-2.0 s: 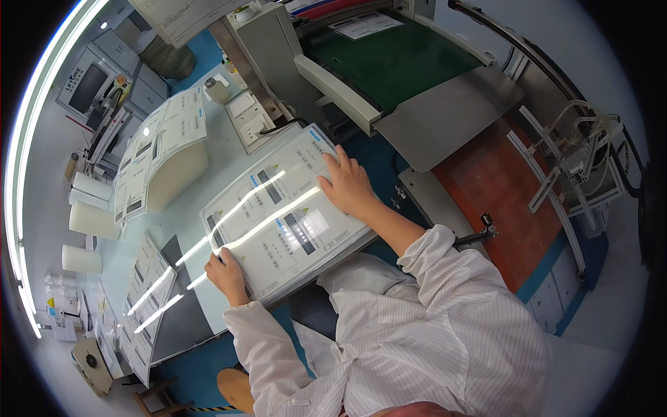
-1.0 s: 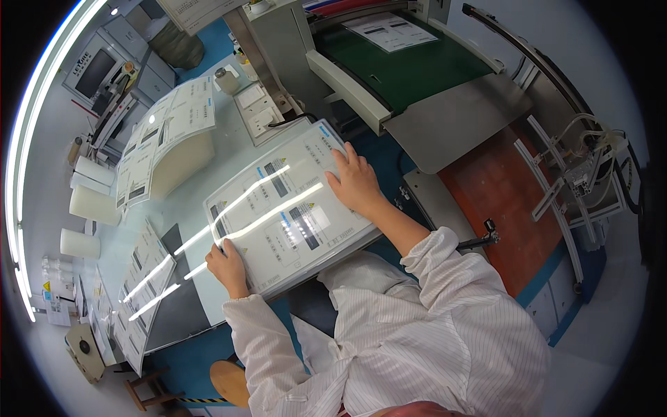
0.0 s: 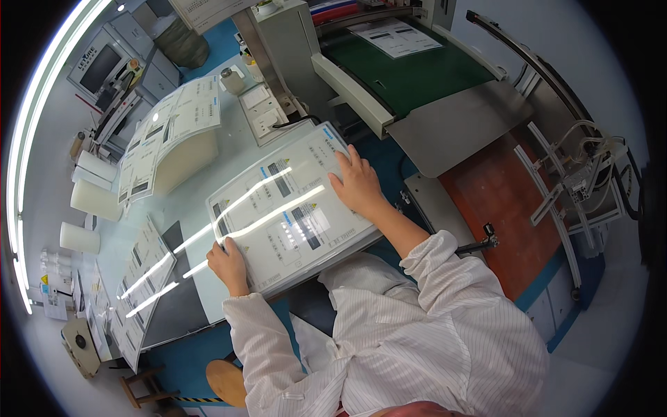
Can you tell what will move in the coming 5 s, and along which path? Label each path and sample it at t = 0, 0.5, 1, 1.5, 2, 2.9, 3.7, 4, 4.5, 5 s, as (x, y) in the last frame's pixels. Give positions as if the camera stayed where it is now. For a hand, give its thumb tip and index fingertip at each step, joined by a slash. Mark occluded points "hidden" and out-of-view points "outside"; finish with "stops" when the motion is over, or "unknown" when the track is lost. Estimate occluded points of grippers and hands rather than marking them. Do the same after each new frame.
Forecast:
glossy printed label sheet: (397, 38) (397, 38) (397, 38) (397, 38) (429, 66) (431, 67) (428, 67) (432, 66) (429, 70) (284, 184)
right hand: (333, 177)/(341, 152) (334, 177)/(341, 152) (334, 177)/(341, 152) (409, 118)/(412, 104) (446, 107)/(455, 94) (448, 105)/(458, 93) (441, 98)/(446, 92) (444, 97)/(445, 92) (457, 98)/(454, 94) (411, 189)/(393, 180)

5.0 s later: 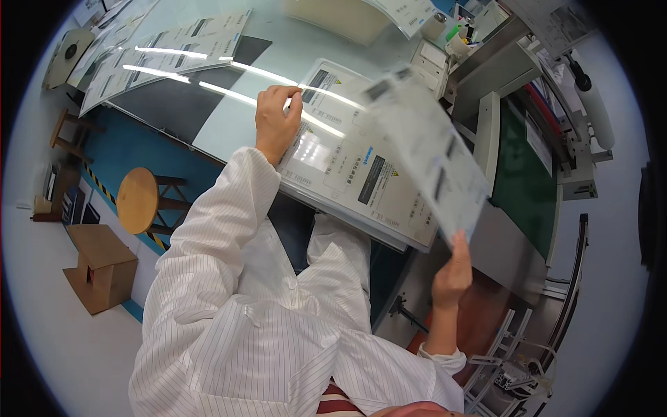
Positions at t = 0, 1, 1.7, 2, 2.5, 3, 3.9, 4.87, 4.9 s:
glossy printed label sheet: (432, 149) (362, 149) (367, 149) (370, 148) (366, 153) stops
glossy printed label sheet: (539, 146) (539, 146) (539, 146) (539, 146) (539, 146) (539, 146) (539, 146) (536, 218) (536, 219)
left hand: (300, 98)/(296, 91) (280, 134)/(276, 121) (284, 120)/(282, 112) (285, 123)/(282, 112) (284, 123)/(279, 110) (281, 120)/(276, 106) stops
right hand: (458, 253)/(460, 236) (404, 240)/(407, 220) (429, 210)/(449, 201) (426, 212)/(446, 202) (422, 213)/(444, 202) (417, 212)/(442, 202) (416, 212)/(442, 202) (511, 250)/(521, 254) (509, 249)/(520, 253)

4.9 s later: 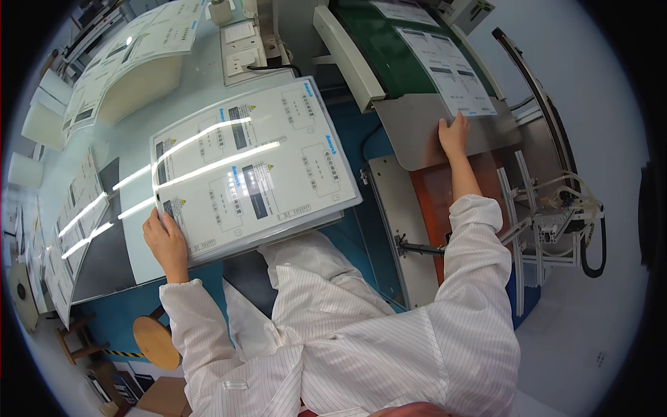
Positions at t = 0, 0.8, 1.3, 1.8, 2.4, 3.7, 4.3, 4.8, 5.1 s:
glossy printed label sheet: (448, 69) (459, 105) (459, 120) (263, 130) (238, 167) (252, 165) stops
glossy printed label sheet: (405, 11) (405, 11) (405, 11) (405, 11) (405, 11) (447, 68) (449, 75) (462, 100) (456, 118)
left hand: (163, 215)/(154, 209) (164, 215)/(156, 210) (169, 212)/(158, 207) (155, 216)/(147, 208) (168, 236)/(162, 228) (164, 212)/(152, 208) stops
right hand: (446, 116)/(459, 109) (434, 132)/(450, 124) (439, 165)/(442, 142) (362, 201)/(333, 190) (337, 206)/(312, 198) (433, 107)/(444, 97) (439, 100)/(450, 93) (442, 111)/(457, 107) (429, 149)/(448, 135)

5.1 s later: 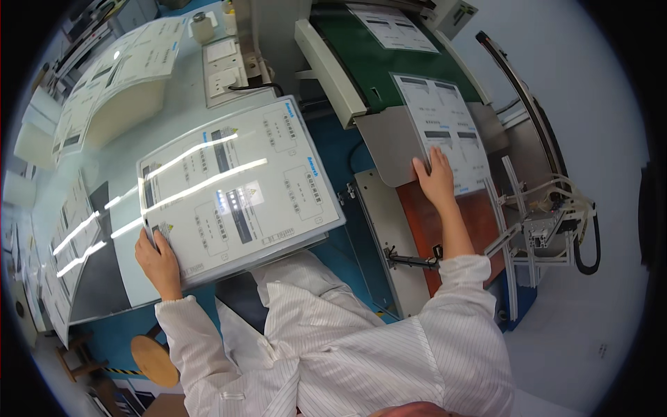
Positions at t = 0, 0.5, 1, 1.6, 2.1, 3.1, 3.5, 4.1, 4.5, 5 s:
glossy printed label sheet: (444, 129) (434, 134) (205, 217) (215, 199) (228, 188) (238, 186) (238, 186) (238, 186) (238, 186) hidden
glossy printed label sheet: (395, 29) (395, 29) (395, 29) (395, 29) (395, 29) (432, 82) (443, 104) (436, 136) (281, 130) (224, 191)
left hand: (156, 233)/(144, 229) (162, 229)/(149, 224) (142, 245)/(157, 236) (159, 239)/(151, 229) (155, 238)/(147, 228) (149, 232)/(139, 227) (151, 230)/(141, 227) (159, 225)/(146, 221) (149, 228)/(145, 222) (160, 252)/(158, 246)
right hand: (418, 162)/(436, 147) (431, 172)/(422, 152) (309, 238)/(284, 238) (311, 230)/(287, 221) (318, 205)/(306, 195) (424, 104)/(433, 98) (425, 111)/(439, 107) (411, 190)/(417, 159) (353, 210)/(321, 193) (314, 229)/(288, 224)

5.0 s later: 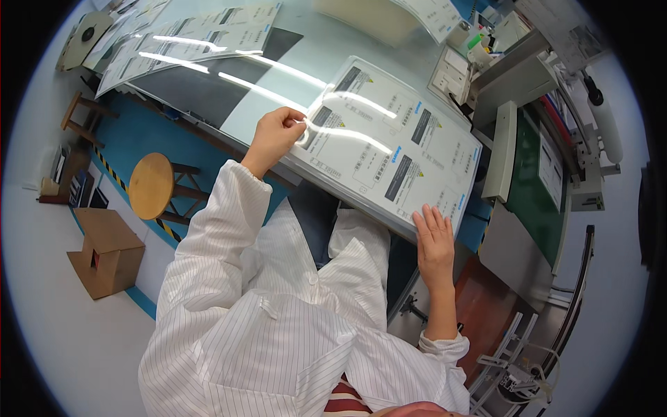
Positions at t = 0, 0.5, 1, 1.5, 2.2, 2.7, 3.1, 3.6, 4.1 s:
glossy printed label sheet: (550, 172) (550, 172) (550, 172) (547, 215) (540, 232) (527, 252) (520, 259) (458, 158) (389, 148)
left hand: (304, 125)/(303, 120) (301, 127)/(297, 117) (315, 107)/(303, 93) (310, 107)/(298, 94) (307, 107)/(296, 95) (316, 109)/(305, 95) (321, 110)/(310, 95) (328, 104)/(331, 96) (304, 129)/(301, 124)
right hand: (424, 234)/(418, 214) (415, 232)/(416, 212) (466, 220)/(472, 206) (518, 230)/(527, 233) (525, 232)/(532, 236) (490, 254)/(507, 252) (481, 271)/(499, 256) (465, 249)/(462, 226) (429, 237)/(422, 220)

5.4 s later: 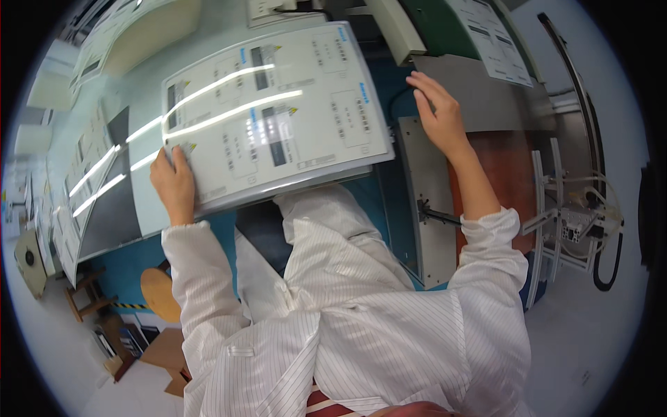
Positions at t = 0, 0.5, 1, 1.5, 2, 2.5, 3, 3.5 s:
glossy printed label sheet: (493, 38) (496, 47) (503, 72) (491, 101) (409, 49) (254, 123) (250, 121) (264, 113)
left hand: (176, 149)/(163, 149) (170, 157)/(159, 156) (169, 158)/(160, 157) (175, 153)/(164, 151) (175, 152)/(161, 146) (176, 176)/(179, 169) (177, 196)/(176, 192) (171, 183)/(164, 172)
right hand: (417, 94)/(411, 81) (471, 67)/(484, 62) (482, 71)/(494, 70) (448, 137)/(468, 113) (436, 134)/(422, 102) (359, 161)/(331, 160) (346, 165)/(324, 148) (338, 171)/(325, 143)

